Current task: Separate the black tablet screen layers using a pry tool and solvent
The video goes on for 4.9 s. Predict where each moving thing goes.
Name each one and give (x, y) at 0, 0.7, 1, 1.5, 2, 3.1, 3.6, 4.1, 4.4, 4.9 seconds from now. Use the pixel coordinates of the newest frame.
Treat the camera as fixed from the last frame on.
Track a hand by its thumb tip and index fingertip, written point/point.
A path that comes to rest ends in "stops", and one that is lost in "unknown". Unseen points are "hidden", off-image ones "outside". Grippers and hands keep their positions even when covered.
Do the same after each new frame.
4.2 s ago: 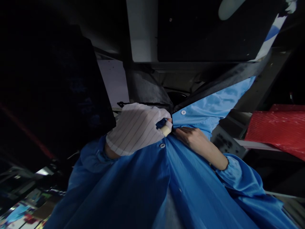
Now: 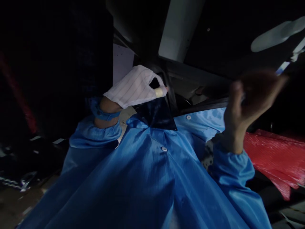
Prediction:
black tablet screen: (155, 112) (161, 116) (161, 117) (161, 119) (163, 122) (159, 119) (157, 117) (154, 112) (154, 116) (158, 119)
thin black screen frame: (171, 112) (175, 102) (175, 104) (176, 109) (179, 112) (174, 108) (168, 109) (159, 111) (159, 114) (165, 108)
left hand: (163, 91)/(160, 92) (168, 102)/(169, 102) (169, 101)/(170, 101) (171, 103)/(170, 101) (176, 105)/(174, 104) (166, 105)/(170, 105) unknown

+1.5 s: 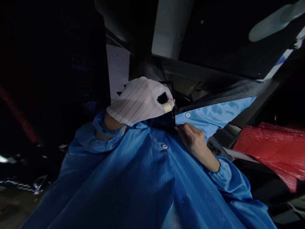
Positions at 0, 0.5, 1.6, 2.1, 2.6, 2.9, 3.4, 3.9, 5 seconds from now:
black tablet screen: (160, 118) (162, 121) (158, 119) (155, 117) (149, 114) (149, 118) (155, 120) (155, 123) (155, 124)
thin black screen frame: (174, 108) (177, 111) (172, 106) (165, 108) (154, 112) (154, 115) (162, 108) (162, 102) (164, 101)
right hand: (178, 128)/(177, 132) (177, 129)/(178, 135) (176, 134)/(175, 138) (196, 108)/(205, 110) (193, 58)/(198, 41) (173, 142)/(167, 129) (174, 126)/(173, 123) (177, 125)/(175, 121) (178, 127)/(178, 123)

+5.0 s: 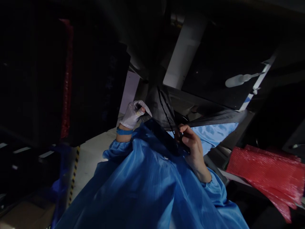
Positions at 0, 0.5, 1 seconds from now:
thin black screen frame: (171, 118) (180, 115) (179, 123)
right hand: (181, 137)/(180, 135) (183, 138)/(184, 136) (190, 143)/(190, 144)

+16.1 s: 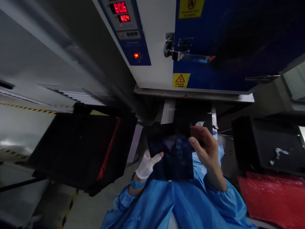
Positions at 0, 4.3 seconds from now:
right hand: (188, 135)/(188, 129) (249, 165)/(229, 176)

